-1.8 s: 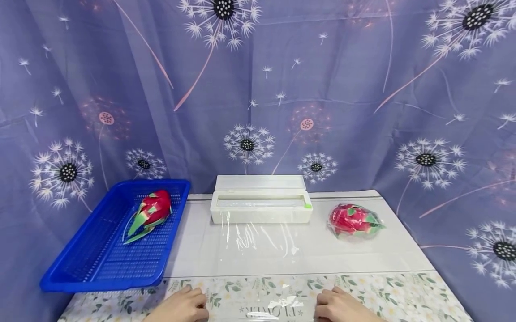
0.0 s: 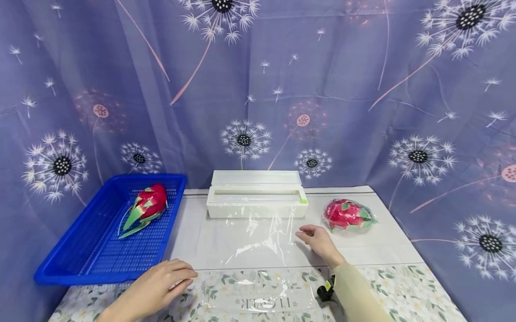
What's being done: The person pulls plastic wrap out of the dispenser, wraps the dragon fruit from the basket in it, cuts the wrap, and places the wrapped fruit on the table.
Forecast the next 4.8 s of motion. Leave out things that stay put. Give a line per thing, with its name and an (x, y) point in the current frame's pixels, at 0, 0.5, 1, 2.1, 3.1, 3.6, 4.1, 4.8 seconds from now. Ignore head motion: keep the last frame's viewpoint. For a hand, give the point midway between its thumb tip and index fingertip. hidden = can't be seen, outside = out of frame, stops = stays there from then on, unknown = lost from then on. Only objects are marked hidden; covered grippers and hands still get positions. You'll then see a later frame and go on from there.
red and green dragon fruit: (148, 207) (148, 207) (148, 207) (148, 207) (149, 203) (151, 203) (150, 203) (152, 187)
left hand: (198, 280) (189, 265) (166, 230) (148, 197) (159, 197) (161, 201) (161, 200) (163, 185)

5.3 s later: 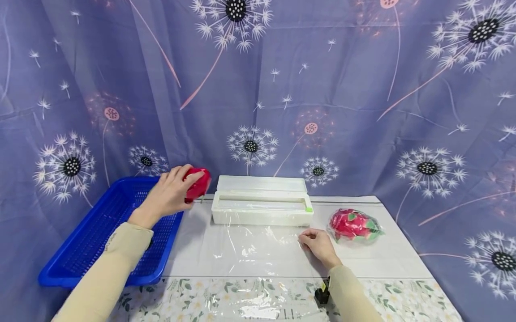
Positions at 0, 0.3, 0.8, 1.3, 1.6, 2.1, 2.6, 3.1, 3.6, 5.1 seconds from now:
red and green dragon fruit: (190, 185) (214, 195) (246, 217) (264, 234) (266, 242) (267, 245) (265, 245) (265, 244) (266, 244) (261, 244)
left hand: (201, 189) (226, 200) (258, 224) (277, 240) (278, 248) (281, 250) (280, 248) (280, 252) (272, 250) (211, 318)
right hand: (302, 238) (302, 238) (302, 238) (303, 238) (302, 238) (303, 238) (302, 238) (302, 239) (303, 237) (320, 313)

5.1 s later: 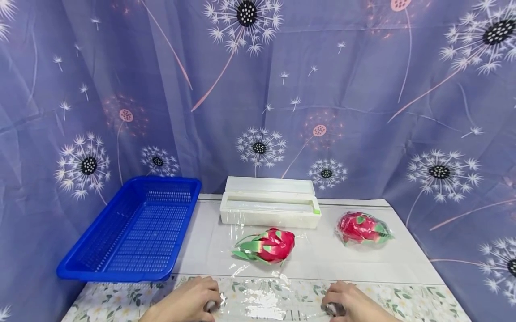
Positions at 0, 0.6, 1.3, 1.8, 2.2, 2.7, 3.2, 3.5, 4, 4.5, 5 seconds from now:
clear plastic wrap sheet: (268, 274) (268, 273) (269, 272) (269, 269) (269, 265) (270, 251) (270, 240) (270, 235) (271, 232) (270, 229) (269, 227)
left hand: (219, 316) (219, 315) (224, 313) (220, 306) (218, 300) (221, 262) (224, 238) (224, 227) (227, 218) (227, 214) (229, 211)
right hand: (327, 315) (328, 317) (329, 307) (332, 306) (336, 301) (333, 267) (325, 241) (325, 234) (322, 227) (319, 223) (316, 218)

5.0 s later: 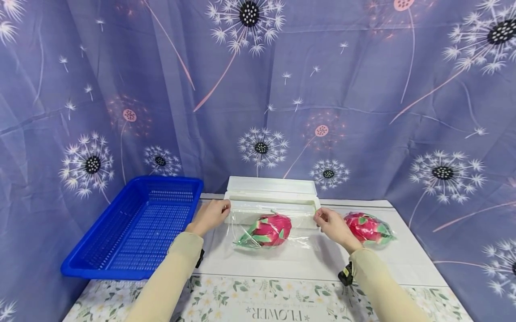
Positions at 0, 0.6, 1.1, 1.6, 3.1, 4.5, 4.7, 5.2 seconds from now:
left hand: (231, 210) (232, 208) (233, 211) (237, 209) (269, 244) (266, 230) stops
right hand: (317, 218) (316, 219) (315, 222) (313, 225) (286, 247) (276, 230) stops

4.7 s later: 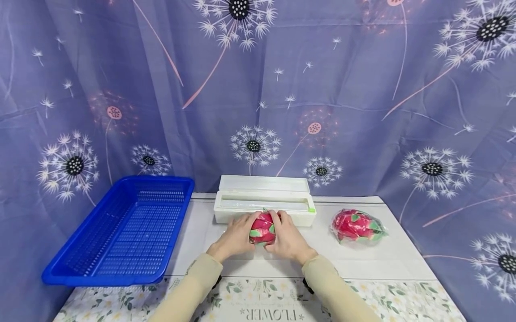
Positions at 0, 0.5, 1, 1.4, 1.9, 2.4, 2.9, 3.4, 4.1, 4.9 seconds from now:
right hand: (269, 228) (270, 230) (270, 232) (268, 231) (266, 232) (269, 233) (268, 232) (266, 231) (264, 229) (290, 230)

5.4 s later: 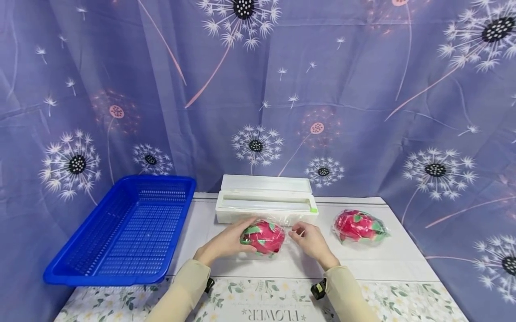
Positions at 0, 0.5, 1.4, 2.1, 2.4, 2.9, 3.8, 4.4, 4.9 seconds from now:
left hand: (260, 233) (263, 236) (284, 219) (301, 222) (306, 219) (315, 211) (310, 207) (301, 210) (304, 212)
right hand: (293, 234) (304, 228) (324, 205) (316, 203) (316, 204) (315, 205) (315, 206) (316, 205) (309, 207)

